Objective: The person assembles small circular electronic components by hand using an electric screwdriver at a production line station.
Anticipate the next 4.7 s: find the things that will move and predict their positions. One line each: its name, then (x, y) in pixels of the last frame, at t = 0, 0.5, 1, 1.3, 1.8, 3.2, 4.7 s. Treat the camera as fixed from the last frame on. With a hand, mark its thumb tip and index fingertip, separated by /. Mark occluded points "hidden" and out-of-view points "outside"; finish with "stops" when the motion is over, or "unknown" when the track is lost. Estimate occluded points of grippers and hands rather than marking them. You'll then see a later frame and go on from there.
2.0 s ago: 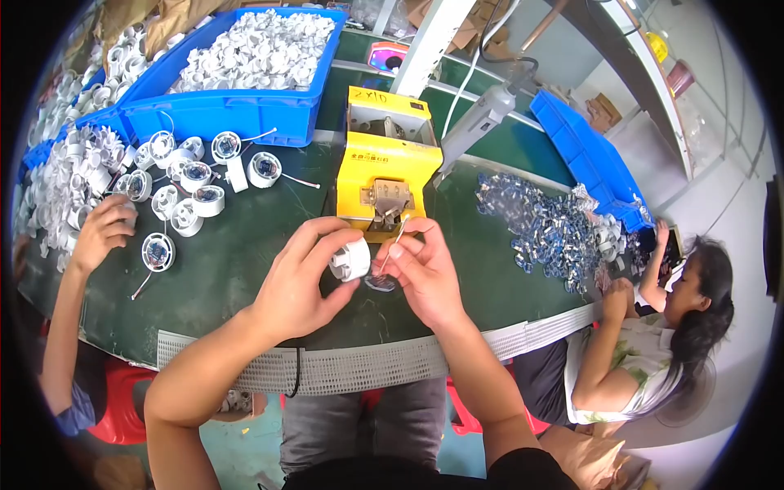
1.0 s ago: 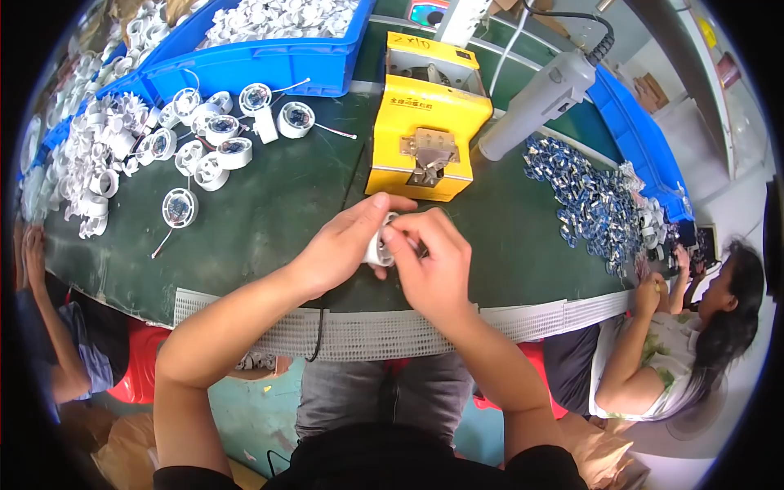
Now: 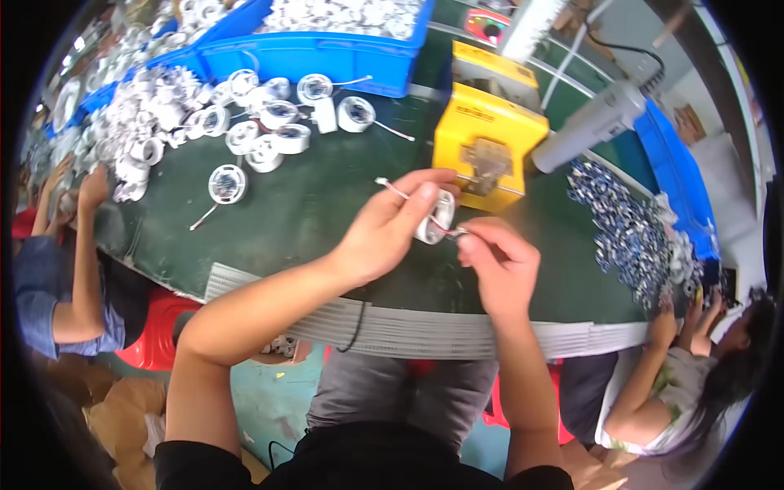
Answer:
gray electric screwdriver: (590, 126) (590, 126) (590, 126) (603, 137) (621, 109) (554, 144) (608, 134)
round white housing with wired circuit board: (435, 217) (445, 240) (424, 234) (420, 238) (433, 221) (434, 221) (328, 138)
left hand: (428, 184)/(451, 178) (439, 210)/(463, 190) (435, 240)/(445, 214) (430, 237)/(433, 224) (438, 218)/(448, 211) (434, 212)/(446, 207) (447, 238)/(466, 245)
right hand: (459, 238)/(464, 220) (446, 238)/(469, 214) (517, 192)/(567, 172) (545, 154)/(569, 146) (551, 100)/(580, 84) (452, 165)/(479, 138) (455, 278)/(473, 240)

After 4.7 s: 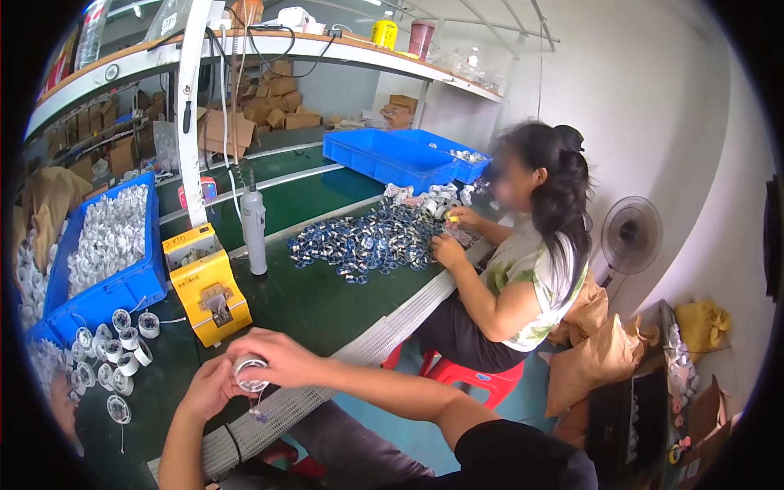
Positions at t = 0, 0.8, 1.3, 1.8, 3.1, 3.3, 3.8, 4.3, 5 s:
round white housing with wired circuit board: (251, 372) (209, 355) (209, 354) (202, 337) (198, 344) (197, 341) (199, 336) (201, 346) (221, 365)
left hand: (227, 358)/(246, 354) (217, 385)/(203, 346) (217, 382)/(202, 340) (181, 333)/(202, 324) (170, 353)/(176, 342) (168, 354)/(169, 341) (183, 342)/(183, 316) (193, 349)/(194, 319) (224, 365)/(222, 348)
right hand: (244, 374)/(234, 347) (234, 354)/(222, 336) (228, 347)/(222, 349) (223, 351)/(226, 347) (219, 335)/(209, 322) (217, 341)/(208, 322) (217, 344)/(210, 334) (217, 355)/(211, 340) (226, 276)/(245, 239)

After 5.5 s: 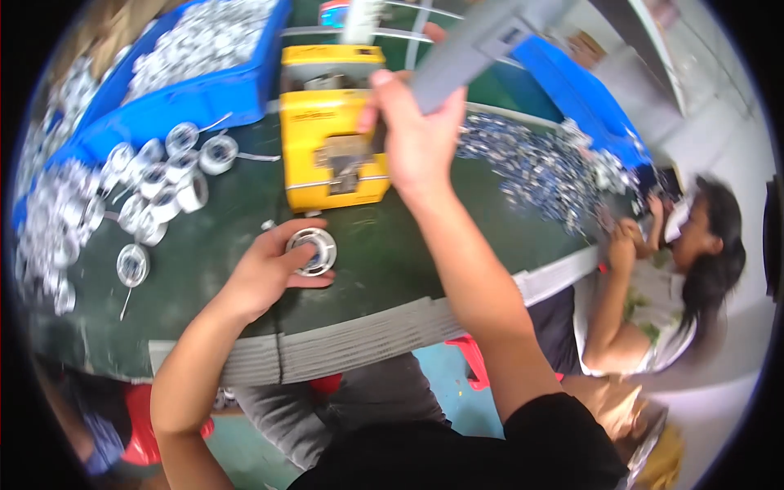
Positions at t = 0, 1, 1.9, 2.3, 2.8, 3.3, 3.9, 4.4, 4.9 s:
gray electric screwdriver: (472, 51) (372, 139) (352, 148) (412, 88) stops
round white housing with wired circuit board: (311, 251) (306, 249) (245, 223) (214, 210) (183, 195) stops
round white housing with wired circuit board: hidden (470, 268) (470, 268) (455, 260) (278, 271) (266, 242) (285, 273) (245, 253) (260, 253)
left hand: (314, 248)/(324, 228) (312, 238)/(322, 229) (260, 224)/(263, 205) (240, 201)/(220, 162) (324, 281)/(330, 231) (280, 218)/(310, 200) (312, 224)/(338, 221) (275, 196)/(308, 188) (283, 226)/(313, 197)
right hand: (378, 77)/(425, 36) (297, 194)/(325, 125) (338, 226)/(356, 161) (444, 265)/(462, 216) (336, 223)/(324, 211) (334, 248)/(344, 255) (335, 253)/(343, 247) (357, 216)/(354, 204) (331, 231)/(325, 214)

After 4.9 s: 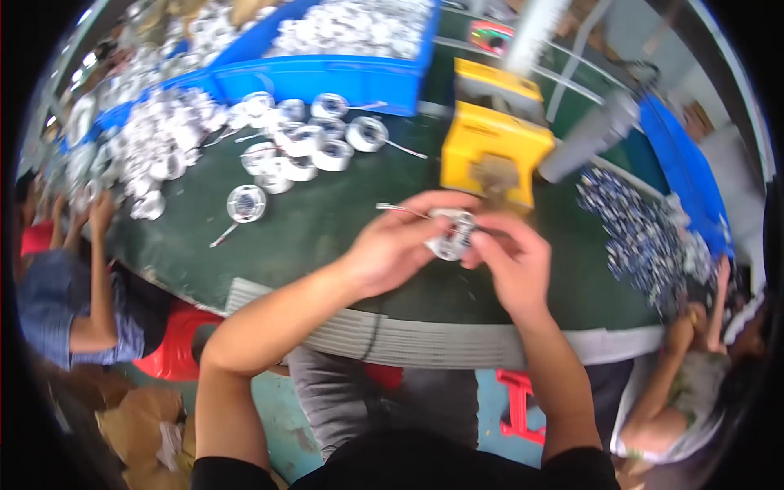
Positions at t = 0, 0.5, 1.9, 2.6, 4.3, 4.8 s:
gray electric screwdriver: (589, 136) (589, 136) (626, 148) (585, 121) (533, 165) (592, 143)
round white housing with wired circuit board: (451, 234) (462, 244) (450, 258) (442, 251) (397, 201) (343, 187)
round white housing with wired circuit board: hidden hidden hidden hidden (603, 305) (619, 298)
left hand: (442, 219)/(471, 204) (448, 224)/(477, 204) (465, 251)/(477, 243) (450, 245)/(460, 238) (405, 203)/(412, 180) (354, 187)/(350, 143)
right hand: (474, 239)/(472, 223) (463, 249)/(471, 233) (589, 145)/(605, 127) (525, 125)/(548, 103) (538, 225)/(557, 182) (615, 289)/(630, 273)

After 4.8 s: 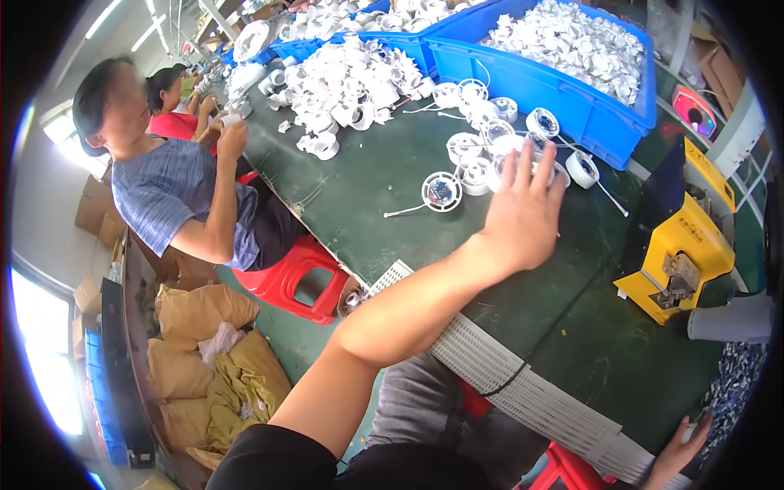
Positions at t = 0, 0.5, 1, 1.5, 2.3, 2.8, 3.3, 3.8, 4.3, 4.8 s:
round white housing with wired circuit board: (502, 188) (428, 142) stops
round white housing with wired circuit board: (690, 432) (670, 405) (625, 327) (615, 319) (609, 331) (615, 316) (632, 324) (632, 325) (634, 331) (615, 332)
left hand: (547, 219)/(559, 173) (610, 289)/(643, 268) (615, 352)/(647, 309) (625, 264)/(627, 307) (633, 291)/(629, 323) (628, 270)/(637, 298) (642, 293)/(660, 296) (636, 296)/(653, 295) (634, 353)/(660, 290) (618, 341)/(634, 313)
right hand: (692, 422)/(710, 412) (639, 418)/(704, 386) (626, 351)/(647, 331) (635, 339)/(631, 335) (610, 360)/(618, 365) (635, 337)/(648, 327) (639, 340)/(639, 328) (622, 334)/(636, 323) (634, 334)/(653, 313) (643, 327)/(651, 312)

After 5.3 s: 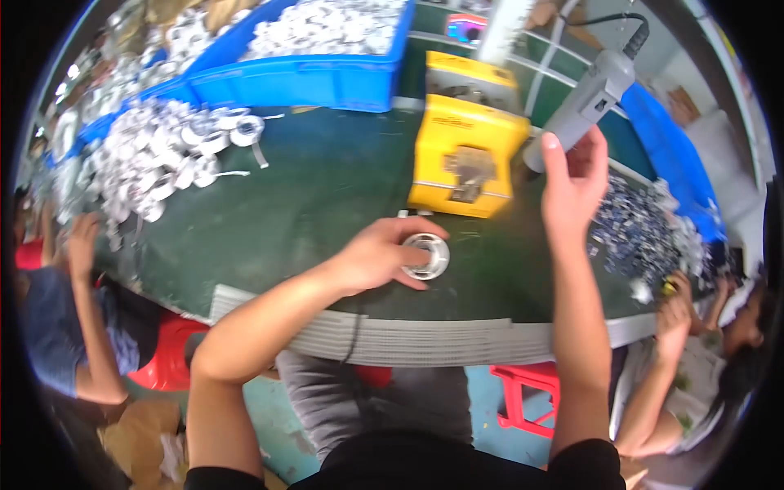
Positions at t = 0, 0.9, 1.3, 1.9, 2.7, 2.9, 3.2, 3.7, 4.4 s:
gray electric screwdriver: (579, 110) (573, 132) (559, 102) (549, 119) (483, 198) (483, 200) (515, 203) (523, 147) (523, 147)
round white housing with wired circuit board: (424, 256) (418, 248) (419, 248) (417, 249) (414, 251) (416, 250) (416, 247) (340, 198) (249, 139)
round white housing with wired circuit board: hidden (607, 309) (607, 309) (607, 309) (607, 309) (607, 309) (607, 309) (568, 294) (445, 249)
left hand: (431, 256)/(445, 238) (433, 240)/(438, 232) (432, 241)/(438, 234) (431, 239)/(437, 233) (432, 240)/(439, 232) (431, 238)/(439, 229) (413, 227)/(422, 214) (371, 212)/(373, 179) (433, 268)/(466, 231)
right hand: (552, 135)/(582, 117) (530, 114)/(549, 100) (516, 93)/(530, 85) (501, 118)/(517, 106) (463, 182)/(483, 152) (449, 185)/(472, 155) (440, 219)/(475, 176) (568, 304)/(576, 292) (517, 205)/(504, 190)

